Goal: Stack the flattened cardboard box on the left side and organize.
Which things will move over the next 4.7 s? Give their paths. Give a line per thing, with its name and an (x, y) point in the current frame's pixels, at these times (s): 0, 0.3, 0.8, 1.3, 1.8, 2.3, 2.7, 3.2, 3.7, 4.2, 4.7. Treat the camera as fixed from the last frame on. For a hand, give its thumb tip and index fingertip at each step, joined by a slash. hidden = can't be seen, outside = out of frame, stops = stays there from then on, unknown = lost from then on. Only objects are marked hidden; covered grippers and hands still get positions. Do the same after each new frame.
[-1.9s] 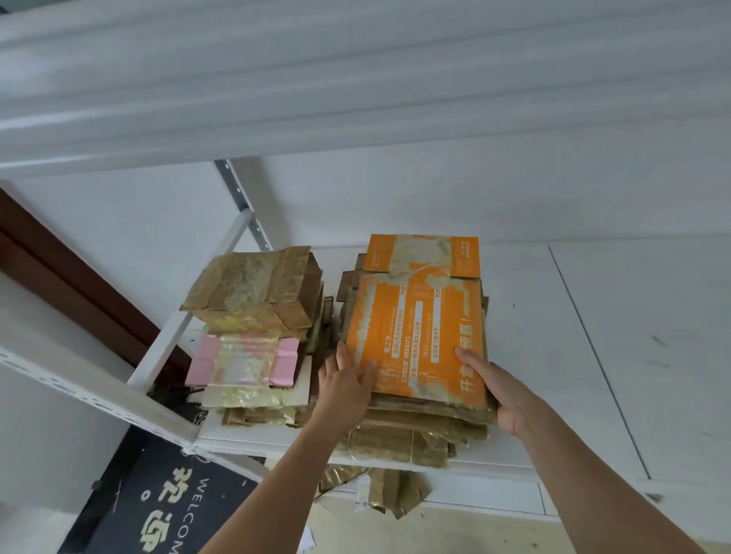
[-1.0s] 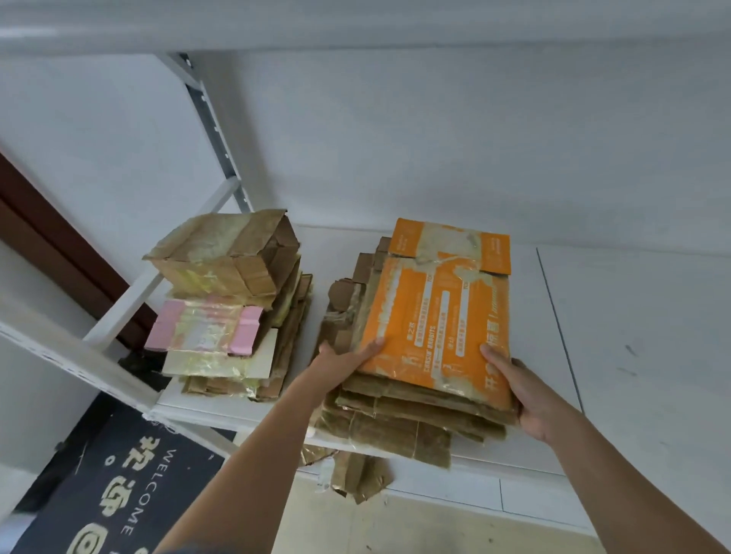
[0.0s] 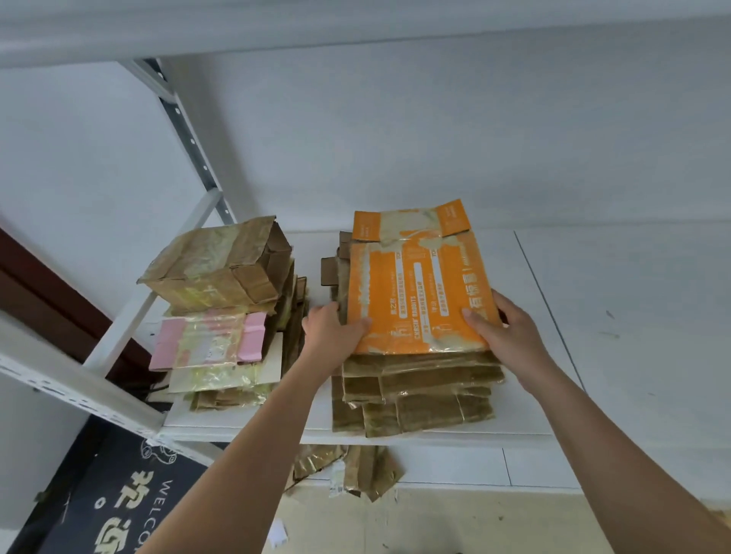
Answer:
stack of flattened boxes with orange top: (413, 297) (409, 288) (404, 296) (404, 300) (411, 291) (411, 313) (406, 306) (419, 246) (409, 289) (411, 275) (422, 302)
left hand: (373, 315)/(348, 307) (367, 320)/(355, 310) (361, 322)/(336, 310) (365, 337)/(344, 336) (371, 311)/(347, 302) (378, 349)/(340, 344) (367, 344)/(353, 348) (366, 286)/(352, 279) (374, 324)/(359, 327) (372, 310)/(355, 315) (386, 333)/(365, 338)
right hand: (459, 307)/(466, 289) (459, 300)/(462, 289) (447, 309)/(457, 299) (456, 321)/(468, 303) (465, 303)/(472, 306) (460, 343)/(474, 340) (456, 328)/(480, 326) (478, 284)/(503, 279) (457, 309)/(480, 309) (463, 304)/(485, 298) (475, 331)/(492, 325)

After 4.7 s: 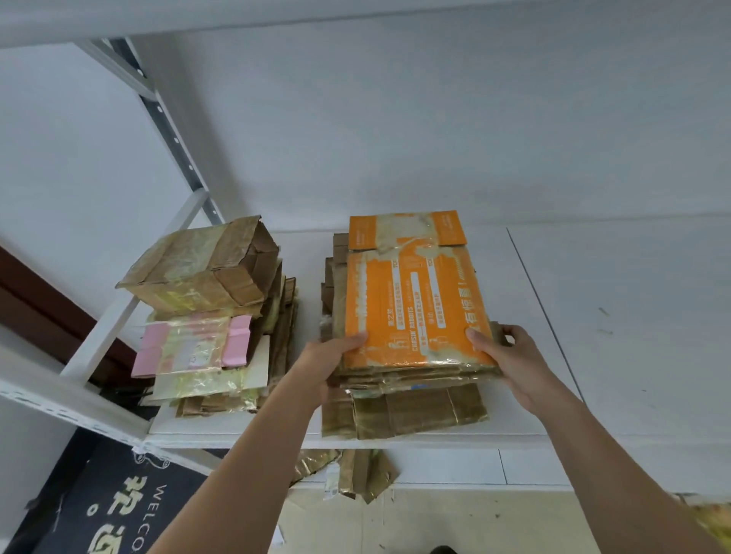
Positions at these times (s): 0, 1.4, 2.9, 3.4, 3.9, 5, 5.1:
stack of flattened boxes with orange top: (412, 302) (407, 298) (382, 327) (399, 315) (389, 322) (409, 308) (409, 308)
small taped brown cardboard box: (201, 267) (201, 267) (201, 267) (201, 267) (201, 267) (210, 292) (222, 301)
left hand: (375, 334)/(355, 339) (336, 320)/(349, 352) (321, 376)/(321, 384) (341, 362)/(336, 372) (367, 342)/(360, 308) (209, 313)/(220, 312) (208, 335)/(221, 341)
right hand: (466, 331)/(484, 324) (457, 342)/(451, 338) (433, 374)/(431, 366) (451, 360)/(456, 349) (386, 332)/(392, 299) (233, 287)/(242, 262) (239, 329)/(253, 320)

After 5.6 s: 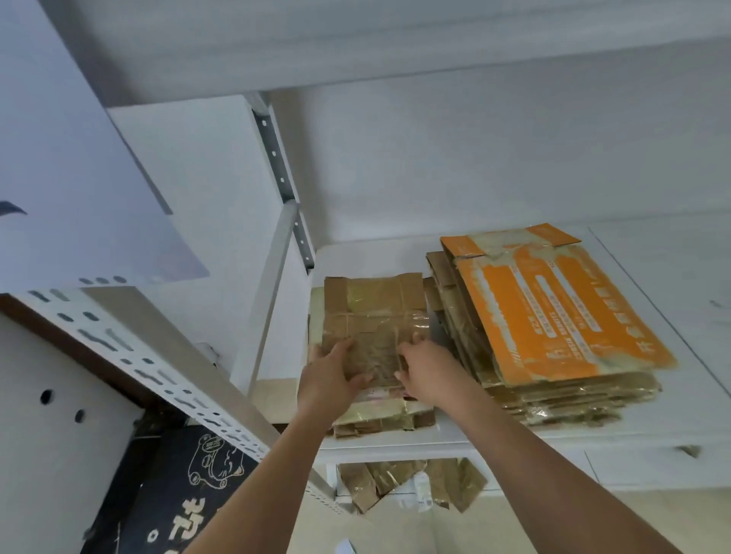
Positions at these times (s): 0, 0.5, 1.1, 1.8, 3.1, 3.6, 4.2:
small taped brown cardboard box: (375, 329) (377, 332) (376, 340) (374, 326) (360, 338) stops
stack of small flattened pink, white and brown boxes: (377, 402) (377, 402) (377, 402) (377, 402) (365, 408) (361, 404) (364, 401)
left hand: (369, 373)/(351, 336) (370, 381)/(348, 303) (372, 381)/(348, 314) (323, 355)/(321, 335) (323, 368)/(316, 360) (368, 412)/(323, 337) (347, 431)/(331, 335)
right hand: (396, 370)/(400, 351) (382, 331)/(386, 291) (380, 340)/(373, 292) (388, 376)/(373, 334) (393, 370)/(411, 316) (383, 410)/(398, 326) (397, 418)/(402, 327)

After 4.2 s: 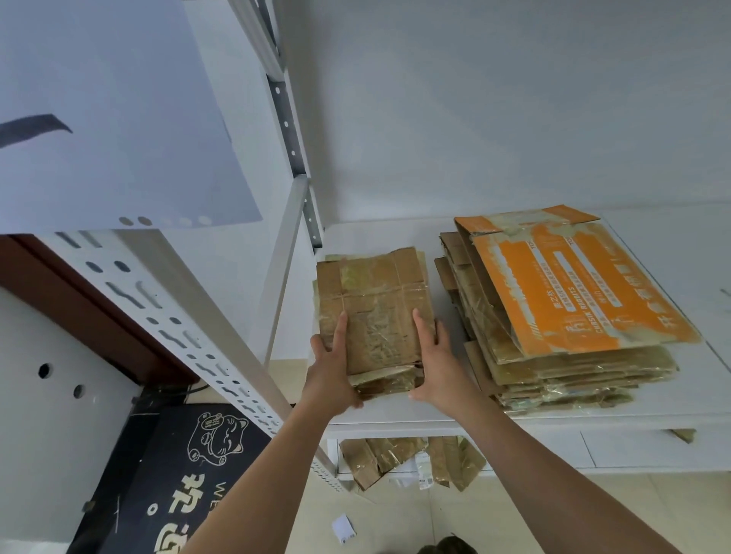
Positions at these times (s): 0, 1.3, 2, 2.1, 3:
small taped brown cardboard box: (373, 311) (377, 309) (378, 329) (378, 330) (380, 323)
stack of small flattened pink, white and brown boxes: (379, 376) (376, 372) (379, 396) (379, 398) (387, 396)
left hand: (360, 406)/(344, 310) (335, 330)/(323, 299) (337, 355)/(322, 325) (339, 355)/(314, 319) (373, 335)/(363, 332)
right hand: (409, 394)/(417, 305) (404, 320)/(419, 299) (415, 336)/(430, 311) (415, 344)/(443, 312) (422, 354)/(410, 318)

